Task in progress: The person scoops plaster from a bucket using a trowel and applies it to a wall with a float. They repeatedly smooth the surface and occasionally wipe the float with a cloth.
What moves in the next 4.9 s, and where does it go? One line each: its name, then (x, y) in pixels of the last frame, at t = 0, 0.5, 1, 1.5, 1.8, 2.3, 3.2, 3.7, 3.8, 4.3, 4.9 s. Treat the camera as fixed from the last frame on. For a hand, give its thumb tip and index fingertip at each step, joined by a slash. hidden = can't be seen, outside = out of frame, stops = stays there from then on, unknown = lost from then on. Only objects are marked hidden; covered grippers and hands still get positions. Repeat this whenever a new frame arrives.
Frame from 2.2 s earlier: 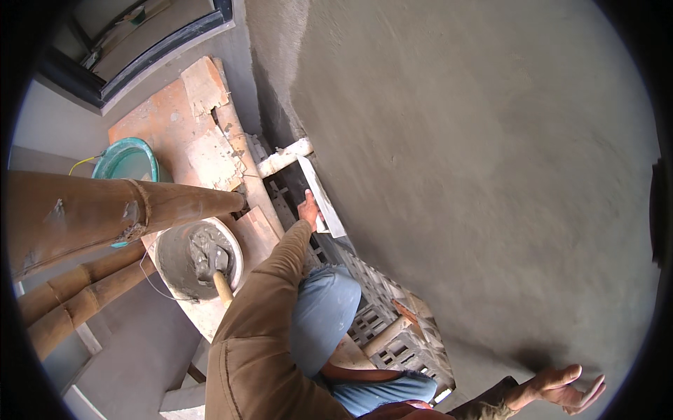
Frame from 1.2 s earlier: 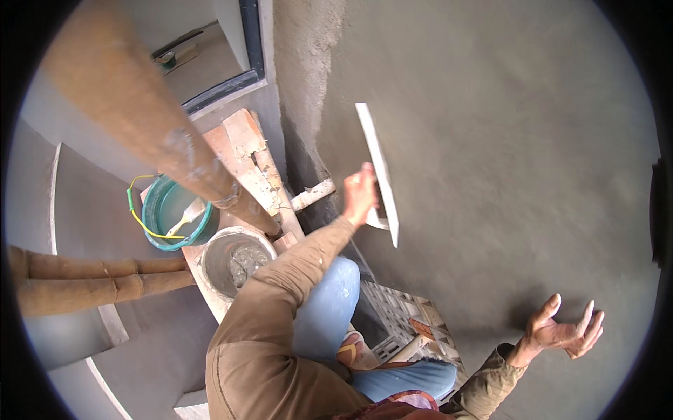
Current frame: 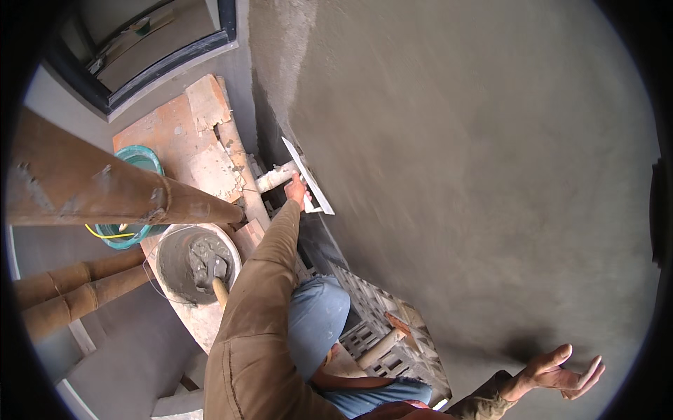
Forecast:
white rectangular plastering float: (308, 177) (315, 120) (461, 188) (314, 185) (326, 182) (393, 187) (352, 253) (364, 285) (370, 284) (356, 277) (360, 279)
left hand: (293, 169)/(306, 179) (301, 109)/(313, 124) (429, 173)/(421, 184) (298, 176)/(312, 190) (312, 174)/(325, 187) (379, 182)/(381, 199) (346, 251)/(349, 255) (362, 302)/(357, 295) (351, 296)/(348, 291) (356, 195)/(362, 159) (361, 194)/(363, 159)
right hand: (574, 344)/(603, 353) (571, 341)/(600, 351) (569, 337)/(600, 345) (568, 336)/(599, 344) (568, 338)/(599, 346) (567, 334)/(599, 344) (536, 342)/(570, 347) (348, 318)/(359, 305) (351, 316)/(360, 310) (342, 310)/(351, 302) (344, 312)/(354, 303)

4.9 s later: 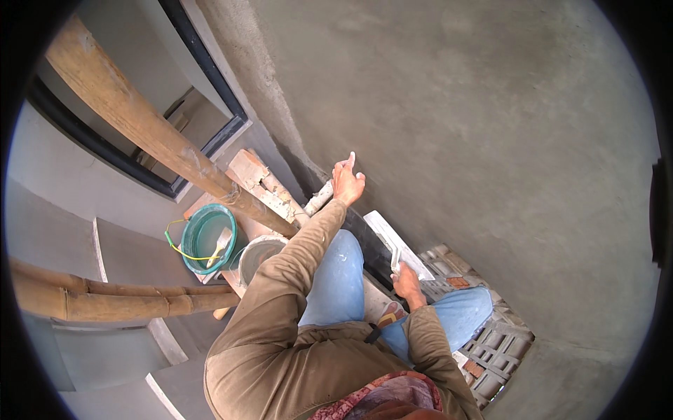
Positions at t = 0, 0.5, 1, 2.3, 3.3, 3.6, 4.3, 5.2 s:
white rectangular plastering float: (396, 245) (397, 246) (396, 245) (394, 247) (341, 202) (355, 205) (352, 192) (388, 173)
left hand: (360, 176)/(352, 154) (358, 176)/(350, 153) (355, 176)/(350, 154) (345, 192)/(338, 191) (331, 203)/(340, 202) (338, 202)/(352, 205) (337, 190)/(352, 192) (375, 179)/(383, 182)
right hand: (393, 276)/(400, 267) (394, 277)/(401, 267) (393, 277)/(401, 266) (390, 277)/(396, 265) (473, 198)/(496, 180) (499, 150)/(546, 135) (495, 157)/(543, 137) (491, 153)/(536, 133)

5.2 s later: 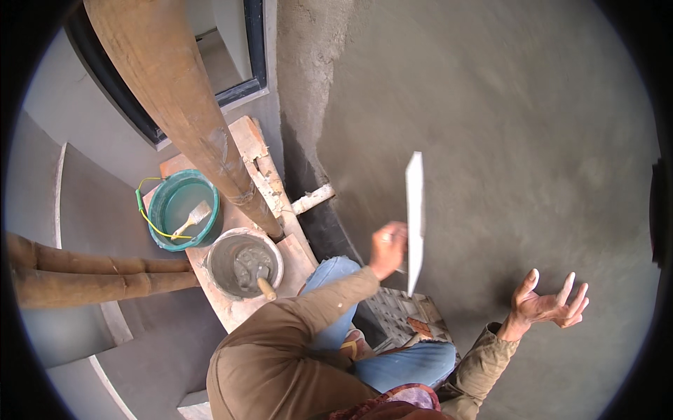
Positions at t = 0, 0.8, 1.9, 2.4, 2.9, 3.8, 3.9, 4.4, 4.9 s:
white rectangular plastering float: (414, 222) (346, 199) (353, 105) (355, 40) (379, 47) (338, 57) (342, 57) (382, 96) (346, 60)
left hand: (400, 224)/(405, 227) (334, 189)/(344, 200) (340, 99)/(344, 109) (340, 30)/(333, 49) (367, 38)/(362, 50) (324, 48)/(321, 67) (327, 47)/(323, 65) (357, 96)/(361, 98) (334, 50)/(328, 65)

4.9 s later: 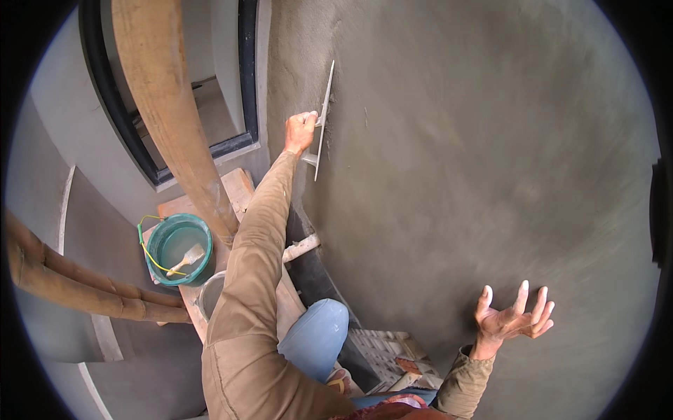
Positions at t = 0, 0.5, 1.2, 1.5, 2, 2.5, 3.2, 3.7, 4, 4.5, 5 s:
white rectangular plastering float: (324, 121) (364, 150) (319, 143) (322, 144) (359, 171) (385, 210) (403, 224) (325, 135) (340, 150) (431, 266) (332, 137)
left hand: (314, 112)/(310, 125) (349, 149)/(351, 155) (308, 136)/(305, 149) (315, 137)/(314, 146) (349, 168)/(347, 177) (374, 206)/(371, 216) (385, 217)/(385, 223) (314, 129)/(309, 141) (332, 145)/(331, 153) (413, 260)/(409, 263) (322, 131)/(315, 145)

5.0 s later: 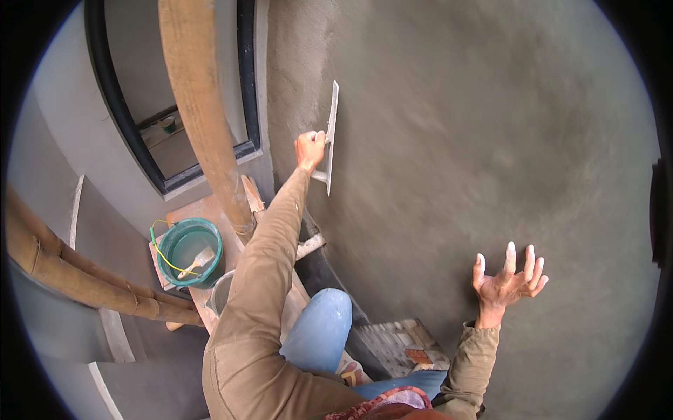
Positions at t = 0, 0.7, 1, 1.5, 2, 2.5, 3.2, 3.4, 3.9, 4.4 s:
white rectangular plastering float: (331, 138) (427, 274) (338, 198) (328, 164) (417, 275) (367, 278) (374, 302) (367, 305) (363, 308) (362, 308)
left hand: (322, 132)/(316, 145) (412, 270)/(411, 274) (330, 193)/(328, 205) (323, 160)/(324, 170) (404, 271)/(404, 274) (361, 286)/(369, 289) (364, 229)/(361, 212) (371, 227)/(366, 202) (371, 225)/(364, 216) (375, 225)/(365, 219)
right hand: (484, 256)/(512, 244) (485, 255)/(513, 245) (484, 252)/(511, 240) (483, 257)/(510, 246) (484, 259)/(510, 246) (371, 325)/(384, 308) (376, 335)/(381, 326) (372, 335)/(377, 327) stops

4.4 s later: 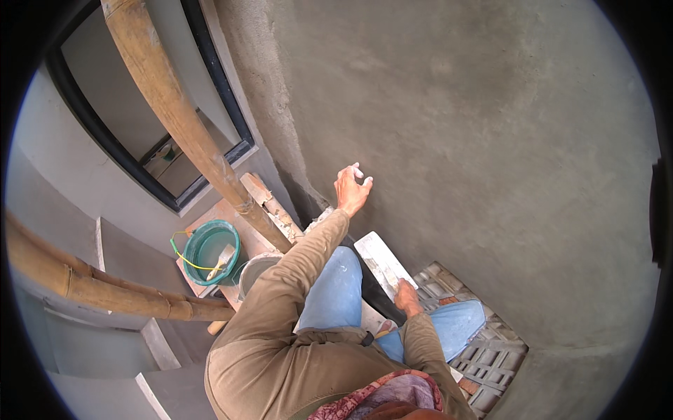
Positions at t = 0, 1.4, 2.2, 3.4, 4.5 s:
white rectangular plastering float: (384, 266) (381, 267) (383, 268) (334, 221) (250, 314)
left hand: (369, 179)/(358, 176) (354, 160)/(341, 144) (355, 151)/(337, 132) (262, 241)/(255, 237) (244, 318)/(250, 312)
right hand: (399, 292)/(399, 284) (396, 294)/(397, 284) (398, 293)/(398, 284) (359, 255)/(355, 238) (294, 295)/(295, 286)

